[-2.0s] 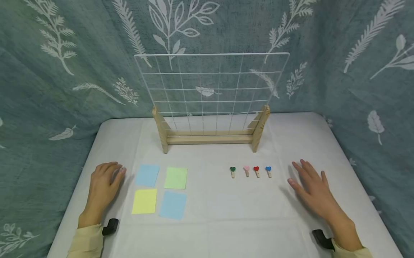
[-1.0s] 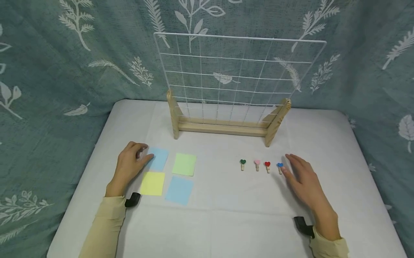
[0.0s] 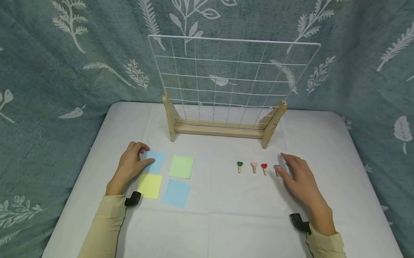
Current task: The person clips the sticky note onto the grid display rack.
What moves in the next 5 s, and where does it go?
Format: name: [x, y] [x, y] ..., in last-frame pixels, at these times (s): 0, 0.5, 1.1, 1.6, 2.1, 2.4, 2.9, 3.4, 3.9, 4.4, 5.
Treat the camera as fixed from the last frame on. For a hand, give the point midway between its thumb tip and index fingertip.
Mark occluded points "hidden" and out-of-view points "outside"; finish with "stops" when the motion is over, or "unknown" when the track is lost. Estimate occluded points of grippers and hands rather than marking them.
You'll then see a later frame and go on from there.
light blue sticky note: [154, 162] [154, 163] [154, 161] [152, 161] [152, 160] [152, 161] [153, 160] [153, 157] [162, 148] [171, 145] [181, 140]
blue heart clothespin: [276, 169] [276, 169] [276, 169] [278, 167] [279, 168] [279, 168] [276, 167] [265, 165] [248, 160] [242, 161] [233, 157]
left hand: [158, 154] [158, 156] [156, 151] [154, 151] [153, 152] [153, 152] [154, 152] [153, 151] [161, 146] [168, 144] [177, 139]
right hand: [280, 160] [281, 160] [279, 162] [279, 164] [280, 167] [280, 167] [277, 167] [266, 164] [252, 159] [246, 159] [237, 156]

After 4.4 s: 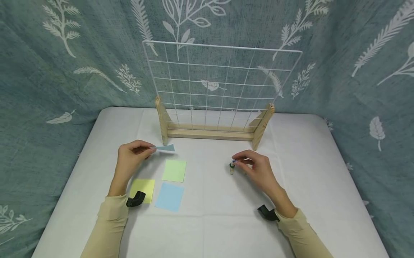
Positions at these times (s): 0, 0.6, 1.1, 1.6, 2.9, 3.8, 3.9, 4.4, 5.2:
light blue sticky note: [164, 148] [174, 143] [177, 136] [179, 129] [184, 124] [183, 122] stops
blue heart clothespin: [234, 162] [225, 159] [221, 158] [217, 155] [203, 131] [188, 115] [188, 115] [184, 114] [180, 115]
left hand: [161, 147] [170, 142] [174, 136] [177, 130] [181, 120] stops
right hand: [238, 160] [229, 157] [225, 156] [221, 152] [207, 130] [193, 114] [192, 113] [189, 113] [185, 113]

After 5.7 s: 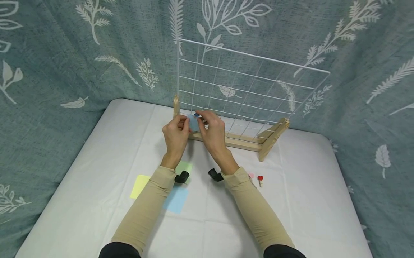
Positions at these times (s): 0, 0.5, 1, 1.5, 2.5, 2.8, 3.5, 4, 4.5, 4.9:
left hand: [194, 119] [192, 118] [194, 120] [195, 128] [190, 144] [189, 147] [182, 149] [181, 151] [183, 158] [185, 162]
right hand: [203, 115] [207, 118] [214, 125] [228, 131] [251, 147] [258, 153] [273, 162] [279, 167] [274, 171] [271, 172]

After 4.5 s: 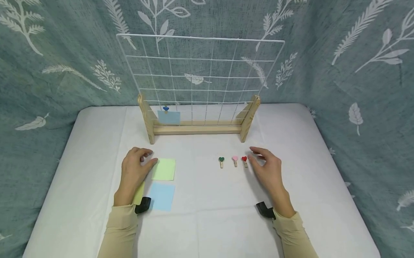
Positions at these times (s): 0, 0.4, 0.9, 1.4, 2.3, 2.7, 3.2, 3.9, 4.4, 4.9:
light green sticky note: [164, 169] [164, 169] [164, 169] [164, 168] [162, 167] [161, 167] [164, 165] [166, 161] [174, 153] [182, 146]
red heart clothespin: [245, 161] [245, 161] [245, 161] [245, 161] [245, 162] [245, 161] [246, 160] [239, 156] [233, 149] [229, 147]
left hand: [161, 155] [164, 159] [165, 162] [165, 163] [162, 162] [162, 161] [162, 158] [164, 154] [172, 148] [179, 142]
right hand: [253, 152] [251, 153] [252, 154] [251, 154] [247, 160] [246, 157] [247, 157] [243, 154] [237, 147] [234, 145]

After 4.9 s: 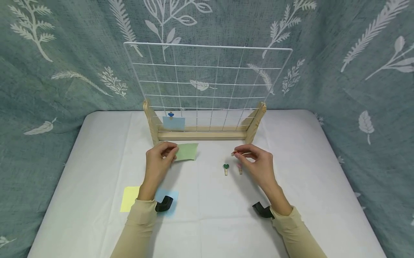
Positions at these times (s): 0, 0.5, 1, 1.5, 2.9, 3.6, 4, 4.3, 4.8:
light green sticky note: [186, 152] [193, 144] [199, 138] [202, 134] [202, 127] stops
red heart clothespin: [234, 153] [232, 154] [231, 156] [230, 156] [223, 135] [211, 119] [207, 117] stops
left hand: [184, 147] [191, 139] [196, 134] [199, 129] [199, 122] stops
right hand: [239, 152] [238, 153] [236, 154] [236, 154] [227, 135] [216, 119] [212, 116] stops

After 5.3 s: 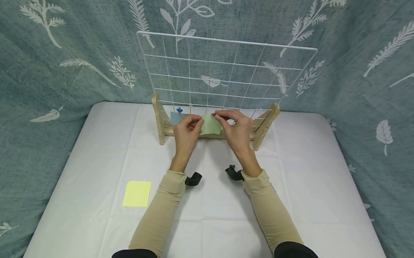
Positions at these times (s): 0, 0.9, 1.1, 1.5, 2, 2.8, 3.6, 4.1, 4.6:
left hand: [208, 120] [208, 119] [208, 119] [207, 119] [208, 121] [201, 131] [182, 142] [176, 155] [159, 161]
right hand: [220, 114] [219, 113] [218, 113] [220, 113] [226, 117] [238, 131] [248, 145] [257, 155] [266, 160]

